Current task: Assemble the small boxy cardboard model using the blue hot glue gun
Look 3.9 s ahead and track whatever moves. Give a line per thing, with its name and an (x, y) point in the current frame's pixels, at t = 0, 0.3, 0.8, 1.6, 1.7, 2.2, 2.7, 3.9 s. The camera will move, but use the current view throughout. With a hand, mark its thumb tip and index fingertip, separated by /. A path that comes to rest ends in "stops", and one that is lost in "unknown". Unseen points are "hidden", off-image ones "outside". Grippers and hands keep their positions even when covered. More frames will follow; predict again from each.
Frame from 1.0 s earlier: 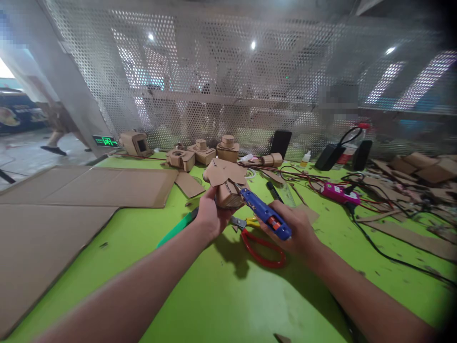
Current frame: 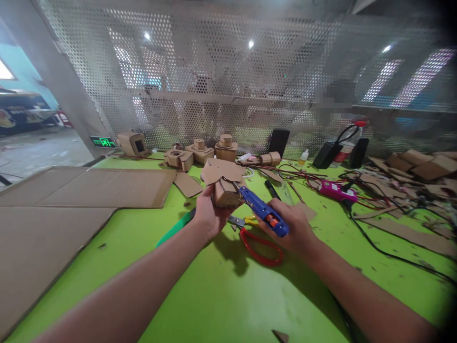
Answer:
right hand: (260, 217)/(269, 220) (259, 217)/(269, 220) (261, 215)/(271, 220) (260, 215)/(274, 221) (260, 214)/(275, 220) (263, 216)/(269, 216) (262, 218)/(269, 218) (261, 219)/(262, 209)

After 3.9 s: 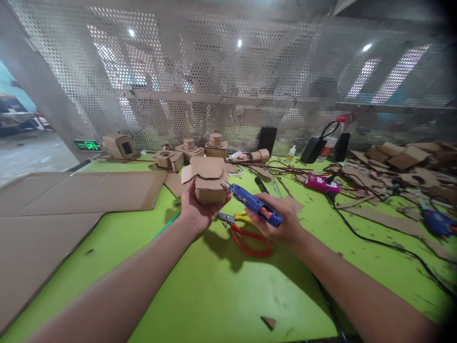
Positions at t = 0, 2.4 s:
small boxy cardboard model: (207, 180) (217, 190)
blue hot glue gun: (255, 205) (268, 214)
left hand: (198, 178)/(214, 176) (208, 183)/(219, 184)
right hand: (249, 214)/(249, 205) (258, 218)/(259, 207)

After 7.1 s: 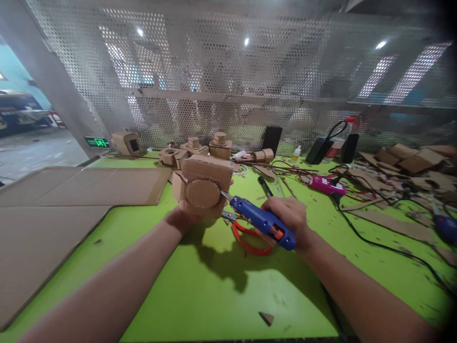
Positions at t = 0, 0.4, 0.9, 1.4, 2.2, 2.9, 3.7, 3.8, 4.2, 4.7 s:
small boxy cardboard model: (204, 187) (203, 185) (203, 183) (205, 185) (203, 181) (203, 181) (213, 177) (216, 177) (219, 177) (221, 177)
blue hot glue gun: (262, 221) (260, 222) (257, 223) (261, 218) (255, 223) (253, 224) (263, 207) (262, 208) (261, 202) (262, 204)
left hand: (204, 182)/(215, 175) (206, 178)/(217, 170) (201, 176)/(217, 171) (206, 186)/(215, 177) (204, 175)/(224, 173) (200, 174)/(219, 171) (208, 177)/(225, 174) (207, 176)/(226, 176) (209, 173)/(226, 176) (212, 176)/(226, 176)
right hand: (263, 212)/(265, 219) (259, 214)/(265, 220) (258, 217)/(263, 222) (261, 212)/(266, 218) (256, 220)/(262, 224) (254, 219)/(263, 225) (255, 212)/(259, 205) stops

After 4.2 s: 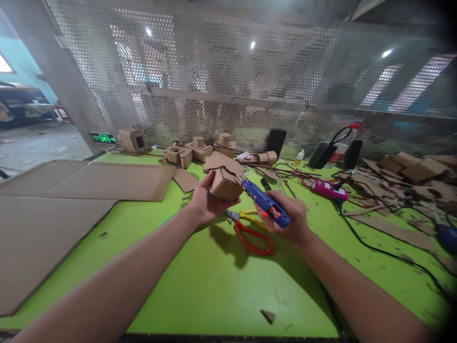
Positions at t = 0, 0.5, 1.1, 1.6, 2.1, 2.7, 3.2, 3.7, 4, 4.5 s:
small boxy cardboard model: (224, 176) (226, 176) (225, 176) (223, 176) (221, 175) (220, 174) (212, 172) (218, 175) (221, 176) (222, 177)
blue hot glue gun: (266, 202) (266, 204) (266, 204) (266, 203) (265, 202) (265, 199) (276, 178) (346, 203) (333, 207) (322, 205)
left hand: (214, 172)/(231, 176) (217, 175)/(230, 175) (215, 175)/(230, 174) (213, 174)/(228, 174) (211, 172)/(228, 172) (209, 171)/(224, 173) (201, 169)/(217, 171) (209, 170)/(221, 172) (211, 172)/(224, 173) (214, 174)/(225, 174)
right hand: (257, 210)/(262, 202) (257, 212)/(261, 203) (259, 209)/(268, 209) (259, 210)/(270, 209) (260, 209)/(270, 210) (260, 205)/(273, 209) (269, 186)/(275, 182) (343, 202)/(333, 202) (331, 215)/(331, 213) (325, 218)/(328, 215)

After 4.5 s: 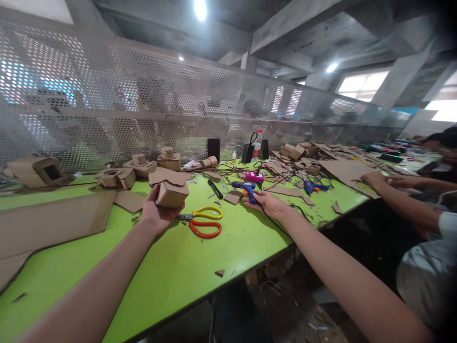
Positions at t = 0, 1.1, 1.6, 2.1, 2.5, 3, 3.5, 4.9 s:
small boxy cardboard model: (170, 188) hidden (186, 187) (193, 190) (192, 193) (191, 196) (189, 195) (176, 187)
right hand: (249, 196)/(251, 194) (203, 180)/(199, 176) (194, 189)/(202, 174) (193, 195)/(202, 177) (191, 202)/(203, 174) (193, 207)/(200, 176) (193, 209)/(200, 177) (193, 201)/(200, 182)

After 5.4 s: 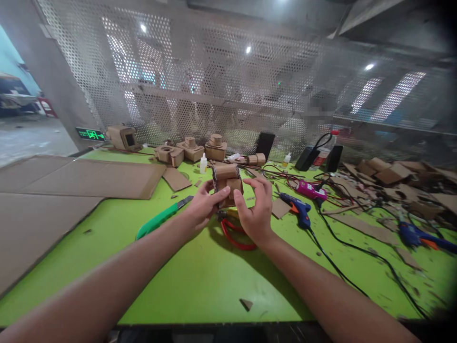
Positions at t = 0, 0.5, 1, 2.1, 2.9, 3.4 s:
small boxy cardboard model: (227, 184) (221, 185) (206, 179) (213, 187) (216, 189) (223, 197)
left hand: (232, 188)/(221, 181) (234, 191)/(225, 179) (198, 176)/(209, 179) (203, 175)/(223, 185) (204, 179)/(224, 187) (218, 182)/(229, 188)
right hand: (238, 191)/(243, 183) (237, 193)/(235, 185) (249, 188)/(246, 194) (220, 210)/(222, 183) (239, 197)/(241, 167) (234, 185)/(237, 172)

